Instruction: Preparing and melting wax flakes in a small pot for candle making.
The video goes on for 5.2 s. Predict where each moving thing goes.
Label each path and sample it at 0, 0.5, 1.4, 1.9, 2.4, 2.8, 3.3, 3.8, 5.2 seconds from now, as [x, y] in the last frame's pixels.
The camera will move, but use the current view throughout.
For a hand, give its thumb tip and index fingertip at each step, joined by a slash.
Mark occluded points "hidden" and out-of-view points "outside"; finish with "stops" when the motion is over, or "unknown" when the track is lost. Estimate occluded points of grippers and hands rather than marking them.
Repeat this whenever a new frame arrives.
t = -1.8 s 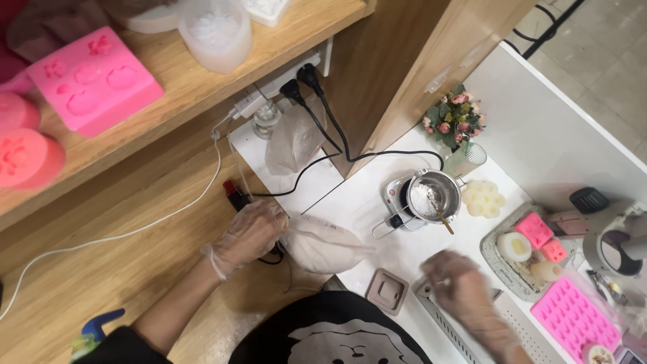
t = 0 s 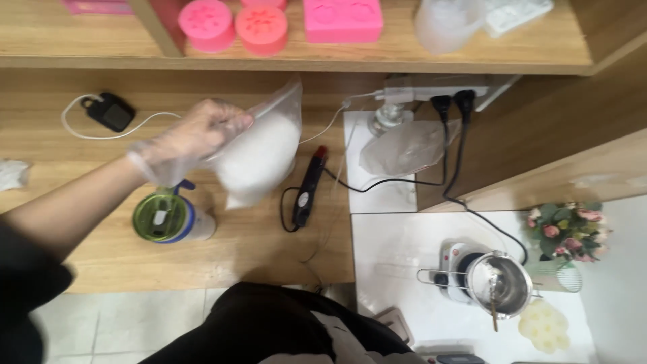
plastic bag of white wax flakes: [258, 152] [240, 137] [227, 127] [227, 127] [227, 127] [227, 127] [227, 127] [227, 127] hidden
small gold metal spoon: [493, 304] [493, 304] [493, 304] [500, 304] [511, 297] [487, 304] [491, 299] [502, 297] [503, 308]
left hand: [248, 128]/[245, 145] [191, 92]/[200, 88] [297, 310]/[320, 296] [404, 347]/[410, 331] [405, 261]/[404, 254] [386, 255]/[374, 264] [391, 250]/[381, 260] stops

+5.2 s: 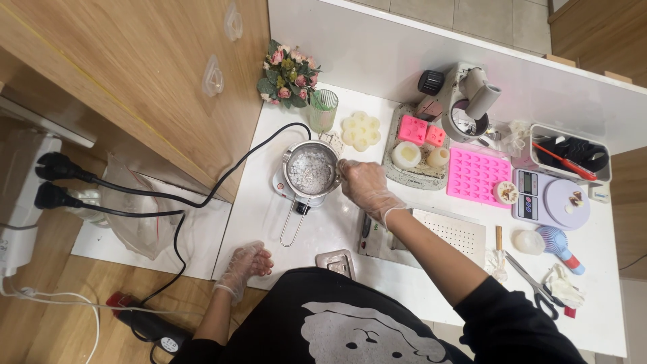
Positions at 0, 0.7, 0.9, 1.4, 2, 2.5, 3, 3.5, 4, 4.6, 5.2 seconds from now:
small gold metal spoon: [333, 170] [327, 175] [329, 157] [330, 176] [322, 181] [328, 180] [334, 159] [324, 174] [328, 184] [334, 181] [331, 160]
right hand: [345, 174]/[346, 175] [341, 169]/[336, 170] [341, 160]/[338, 162] [347, 176]/[346, 180] [336, 180]/[339, 183] [345, 178]/[344, 179] [349, 167]/[352, 170] [340, 180]/[338, 181] [347, 183]/[342, 181] [350, 184]/[346, 183] [343, 168]/[342, 167]

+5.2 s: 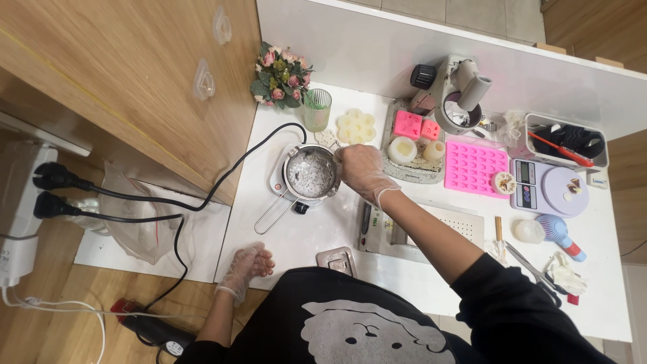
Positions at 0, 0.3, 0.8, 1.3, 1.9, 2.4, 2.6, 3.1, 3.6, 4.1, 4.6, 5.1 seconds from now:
small gold metal spoon: [328, 158] [327, 176] [332, 156] [331, 169] [319, 158] [313, 166] [317, 162] [319, 159] [331, 174] [328, 177] [333, 183] [335, 169]
right hand: [340, 165]/[339, 165] [344, 174]/[340, 173] [350, 166]/[351, 168] [345, 174]/[342, 175] [330, 160]/[321, 159] [325, 165]/[319, 161] [328, 166]/[322, 162] [334, 165]/[329, 160] [344, 175]/[336, 172] [344, 181]/[339, 182] [348, 176]/[345, 178] [348, 169]/[345, 169]

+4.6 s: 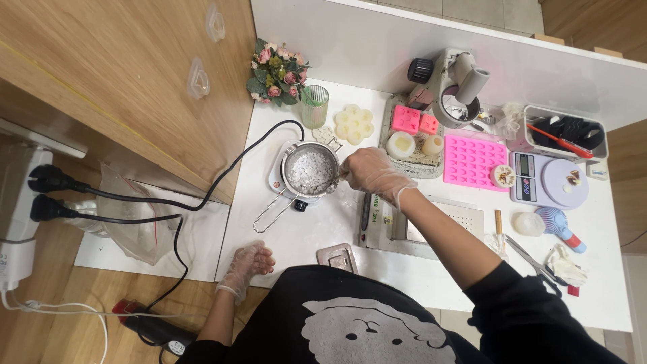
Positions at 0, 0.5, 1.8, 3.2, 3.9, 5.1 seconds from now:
small gold metal spoon: [332, 180] [334, 166] [340, 165] [339, 170] stops
left hand: [261, 242]/[269, 253] [261, 241]/[269, 253] [291, 208]/[304, 211] [303, 208]/[296, 204] [306, 211]/[293, 203] [302, 214]/[297, 204]
right hand: [347, 173]/[344, 175] [346, 166]/[343, 165] [366, 169]/[359, 163] [365, 173]/[356, 169] stops

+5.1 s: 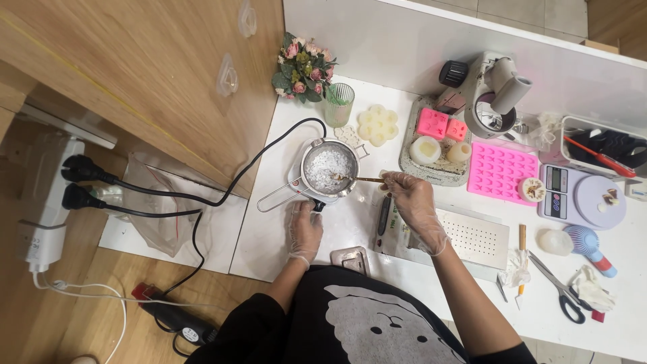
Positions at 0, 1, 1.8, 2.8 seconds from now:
small gold metal spoon: [362, 179] [366, 171] [349, 166] [364, 174]
small white electric hot plate: [319, 183] [324, 186] [332, 189] [332, 189]
left hand: [319, 216]/[315, 205] [297, 210]/[291, 188] [279, 207]/[299, 209] [330, 210]/[335, 212]
right hand: [387, 181]/[380, 178] [390, 174]/[383, 170] [352, 167]/[349, 163] [382, 173]/[375, 171]

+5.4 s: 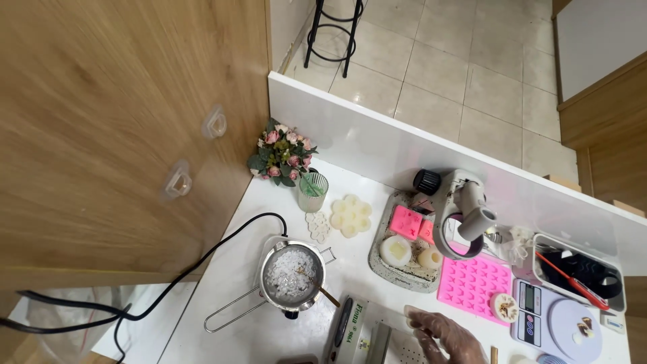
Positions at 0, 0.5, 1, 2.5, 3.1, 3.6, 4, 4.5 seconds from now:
small gold metal spoon: [323, 293] [323, 293] [323, 293] [309, 265] [310, 269] [309, 269] [312, 266] [305, 281]
right hand: [417, 335]/[412, 318] outside/[402, 361] outside [313, 274]/[310, 265] [323, 280]/[317, 275] [322, 280]/[319, 273] [322, 278]/[320, 275] [320, 282]/[314, 278]

